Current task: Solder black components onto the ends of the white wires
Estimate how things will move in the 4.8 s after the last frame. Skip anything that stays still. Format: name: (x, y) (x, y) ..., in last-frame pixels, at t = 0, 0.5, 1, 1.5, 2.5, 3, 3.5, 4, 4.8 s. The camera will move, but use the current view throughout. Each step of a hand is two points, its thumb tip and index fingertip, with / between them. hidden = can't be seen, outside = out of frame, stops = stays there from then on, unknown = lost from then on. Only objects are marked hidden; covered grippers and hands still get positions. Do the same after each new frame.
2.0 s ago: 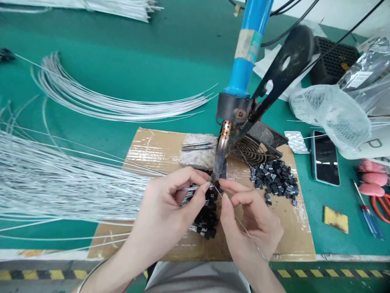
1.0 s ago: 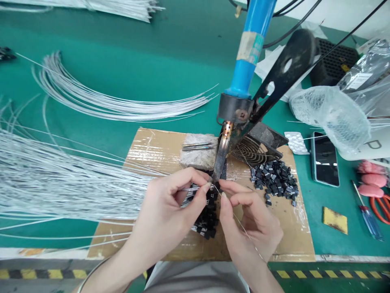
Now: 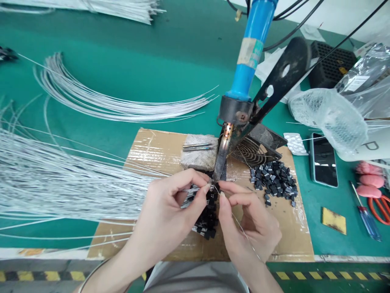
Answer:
thin silver solder wire: (244, 233) (244, 233) (244, 233) (244, 232) (316, 232) (315, 231) (313, 232) (325, 245) (244, 247)
pair of white wires: hidden hidden hidden hidden (191, 103) (168, 92) (142, 80) (137, 143) (186, 222)
left hand: (205, 186)/(212, 195) (205, 187)/(211, 196) (205, 186)/(210, 197) (204, 187)/(209, 197) (184, 114)/(188, 116) (162, 97)/(163, 102) (138, 92)/(136, 96) (120, 137)/(111, 149) (177, 216)/(170, 230)
right hand: (221, 199)/(222, 209) (221, 198)/(222, 207) (221, 199)/(221, 208) (223, 197)/(222, 209) (293, 188)/(294, 198) (288, 189)/(290, 199) (287, 190)/(289, 199) (308, 198)/(299, 201) (207, 224)/(214, 236)

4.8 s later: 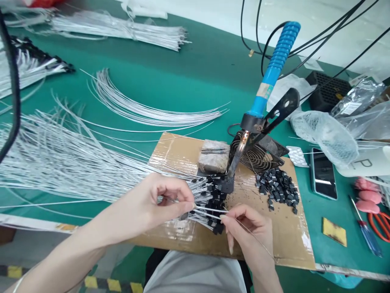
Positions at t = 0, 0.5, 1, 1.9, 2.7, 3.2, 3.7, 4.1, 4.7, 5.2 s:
thin silver solder wire: (251, 234) (261, 230) (251, 229) (257, 220) (251, 221) (253, 219) (253, 217) (251, 216) stops
pair of white wires: (202, 210) (200, 200) (200, 205) (208, 198) (208, 198) (207, 201) (208, 199) stops
left hand: (196, 203)/(189, 215) (163, 162)/(138, 185) (156, 176)/(164, 169) (220, 197)/(219, 208) (217, 197)/(219, 209) (215, 199)/(214, 213) (216, 197)/(218, 208) stops
right hand: (220, 213)/(224, 226) (241, 210)/(239, 225) (229, 210)/(229, 224) (249, 197)/(230, 201) (229, 202)/(223, 205) (230, 201)/(226, 206) (232, 198)/(226, 202) (233, 196)/(225, 199) (229, 197)/(224, 203) (230, 197)/(225, 203)

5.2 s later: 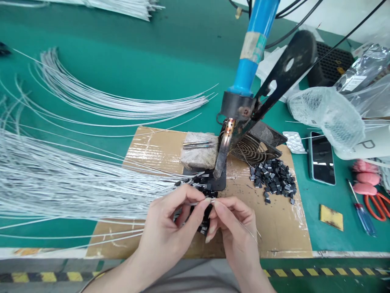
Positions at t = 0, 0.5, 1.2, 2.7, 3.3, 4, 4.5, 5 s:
thin silver solder wire: (241, 223) (246, 222) (241, 224) (251, 223) (250, 222) (247, 228) (249, 223) (249, 223)
pair of white wires: (191, 203) (191, 207) (193, 205) (188, 204) (191, 204) (192, 192) (194, 183) (194, 183)
small black component: (213, 200) (213, 206) (213, 200) (213, 199) (213, 200) (212, 189) (213, 182) (213, 182)
left hand: (202, 200)/(204, 211) (203, 202)/(205, 215) (200, 200)/(203, 210) (200, 200)/(204, 207) (205, 199)/(211, 210) (205, 187)/(209, 196) (208, 180)/(212, 188) (209, 179)/(213, 187)
right hand: (217, 203)/(212, 209) (218, 206)/(215, 213) (218, 204)/(212, 208) (219, 199)/(218, 196) (217, 200)/(212, 197) (232, 199)/(231, 214) (228, 195)/(230, 206) (226, 195)/(229, 205)

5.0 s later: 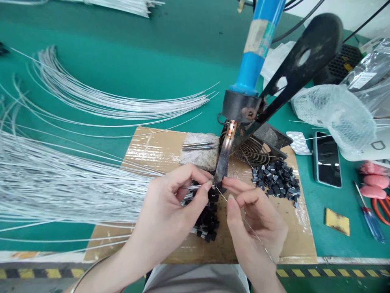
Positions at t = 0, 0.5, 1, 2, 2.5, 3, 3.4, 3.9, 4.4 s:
thin silver solder wire: (252, 230) (251, 231) (251, 232) (250, 233) (250, 233) (250, 233) (250, 234) (248, 236) (245, 237)

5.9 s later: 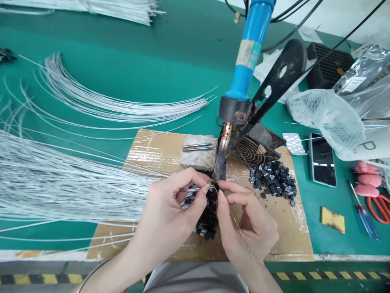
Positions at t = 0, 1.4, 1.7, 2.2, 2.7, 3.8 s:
thin silver solder wire: (240, 232) (239, 232) (247, 226) (301, 219) (324, 244) (316, 237)
left hand: (204, 184)/(209, 195) (203, 186)/(209, 196) (196, 189)/(203, 199) (171, 193)/(175, 191) (174, 122)/(173, 125) (169, 129)/(166, 122)
right hand: (222, 196)/(219, 205) (220, 195)/(219, 203) (226, 195)/(226, 204) (340, 199)/(302, 189) (328, 198)/(288, 189) (302, 191)/(281, 192)

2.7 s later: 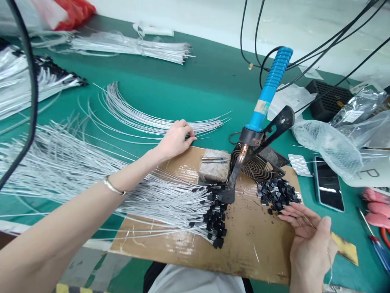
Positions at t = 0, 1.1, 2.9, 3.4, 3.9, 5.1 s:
thin silver solder wire: (330, 265) (322, 257) (247, 249) (253, 234) (249, 236) (253, 234)
pair of white wires: hidden (187, 133) (198, 219) (203, 216) (202, 211) (203, 216)
right hand: (331, 216)/(293, 207) (306, 208)/(286, 209) (221, 227)/(224, 245) (264, 208)/(248, 222) (226, 214)/(218, 213) (228, 216)/(222, 218)

